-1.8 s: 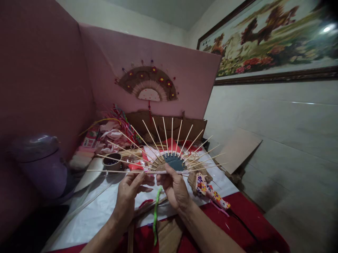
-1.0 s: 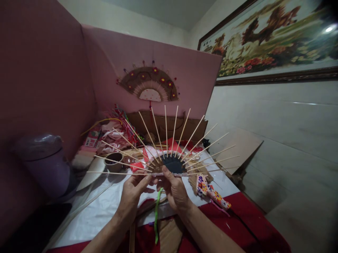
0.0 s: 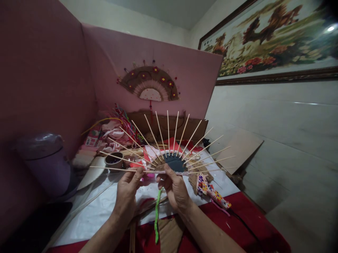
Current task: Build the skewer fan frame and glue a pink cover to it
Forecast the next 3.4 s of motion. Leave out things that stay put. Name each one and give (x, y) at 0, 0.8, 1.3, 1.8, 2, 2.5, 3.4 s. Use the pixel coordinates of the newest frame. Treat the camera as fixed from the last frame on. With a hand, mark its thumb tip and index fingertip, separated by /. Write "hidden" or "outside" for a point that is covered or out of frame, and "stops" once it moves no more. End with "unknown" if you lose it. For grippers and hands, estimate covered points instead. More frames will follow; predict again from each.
skewer fan frame with semicircular cardboard base: (169, 155) (169, 156) (170, 155) (176, 154) (177, 154) (180, 151) (174, 154)
left hand: (143, 169)/(143, 170) (144, 170)/(145, 171) (145, 171)/(146, 171) (148, 174)/(148, 178) (147, 173)/(147, 182) (148, 184)/(152, 188) (161, 189)/(160, 195)
right hand: (166, 165)/(164, 169) (166, 165)/(164, 169) (168, 163)/(165, 168) (172, 162)/(171, 165) (172, 161)/(172, 164) (175, 159)/(174, 160) (171, 164)/(168, 166)

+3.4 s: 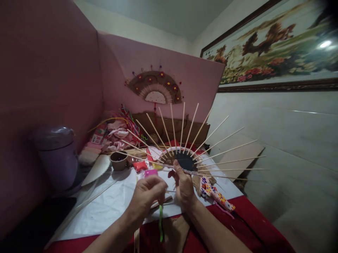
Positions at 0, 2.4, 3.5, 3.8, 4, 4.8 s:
skewer fan frame with semicircular cardboard base: (180, 153) (184, 151) (174, 156) (176, 154) (179, 153) (183, 144)
left hand: (167, 185)/(167, 191) (146, 170)/(148, 179) (147, 172)/(148, 182) (155, 173)/(154, 180) (160, 179)/(159, 175) (154, 183)/(157, 179)
right hand: (177, 162)/(173, 164) (183, 157)/(180, 155) (172, 166)/(174, 163) (174, 163)/(174, 162) (179, 161)/(177, 161) (182, 149)/(179, 150)

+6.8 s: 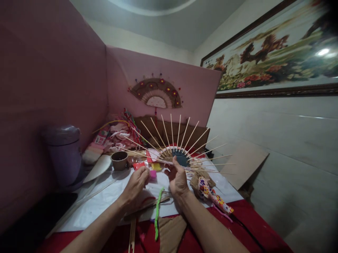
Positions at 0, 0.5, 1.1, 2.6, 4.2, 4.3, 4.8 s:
skewer fan frame with semicircular cardboard base: (176, 153) (175, 151) (176, 151) (175, 151) (155, 152) (154, 151) (152, 152)
left hand: (150, 169)/(149, 179) (149, 167)/(145, 178) (147, 169)/(146, 177) (148, 175)/(150, 179) (153, 168)/(158, 172) stops
right hand: (173, 157)/(172, 159) (172, 158)/(170, 160) (173, 157)/(169, 159) (172, 158)/(171, 160) (161, 165)/(150, 174) (158, 167)/(150, 176) (155, 179)/(151, 172)

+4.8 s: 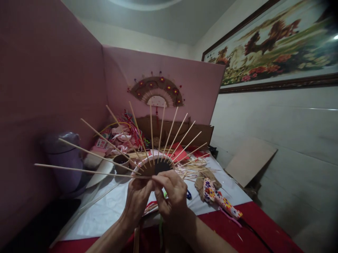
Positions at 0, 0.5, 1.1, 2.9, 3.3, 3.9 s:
skewer fan frame with semicircular cardboard base: (153, 156) (157, 158) (148, 155) (144, 155) stops
right hand: (157, 186)/(153, 178) (155, 177)/(154, 179) (184, 170)/(186, 169) outside unknown

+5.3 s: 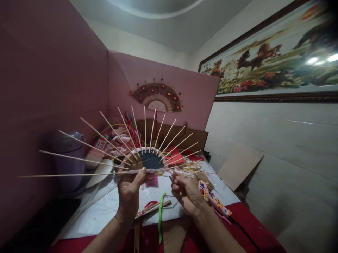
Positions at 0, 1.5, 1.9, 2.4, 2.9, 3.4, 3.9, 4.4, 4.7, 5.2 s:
skewer fan frame with semicircular cardboard base: (145, 153) (165, 153) (165, 154) (159, 160) (153, 155) (153, 158) stops
left hand: (147, 169)/(148, 170) (163, 180)/(161, 185) (157, 174)/(155, 172) (156, 170)/(156, 172) (149, 161)/(148, 165) (148, 164)/(149, 169) (150, 168)/(155, 172) (145, 176)/(144, 177) (145, 171)/(143, 179) (135, 164)/(133, 168)
right hand: (174, 177)/(175, 174) (168, 163)/(167, 166) (171, 161)/(167, 167) (164, 166)/(161, 173) (154, 171)/(154, 178) (158, 168)/(154, 176) (175, 161)/(156, 165) (173, 163)/(154, 171) (181, 161)/(163, 166) (190, 165)/(166, 169)

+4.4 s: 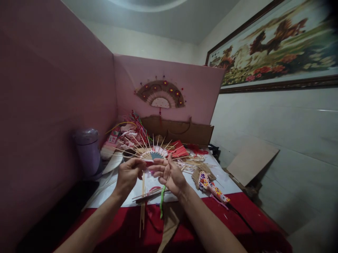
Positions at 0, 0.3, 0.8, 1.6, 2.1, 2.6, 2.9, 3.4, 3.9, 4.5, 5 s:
left hand: (147, 164)/(146, 165) (147, 160)/(146, 166) (138, 154)/(137, 157) (157, 166)/(158, 167) (160, 172)/(163, 175) (160, 164)/(160, 169) (151, 159)/(149, 165) (158, 165)/(158, 169) (154, 162)/(154, 166) (159, 169)/(158, 174) (157, 168)/(156, 174)
right hand: (172, 153)/(155, 160) (179, 151)/(162, 156) (185, 154)/(165, 158) (191, 154)/(168, 153) (198, 156)/(175, 151) (201, 157)/(176, 154) (205, 158)/(180, 155) (196, 168)/(170, 167) (172, 180)/(161, 174) (167, 178)/(159, 178) (169, 176)/(160, 178)

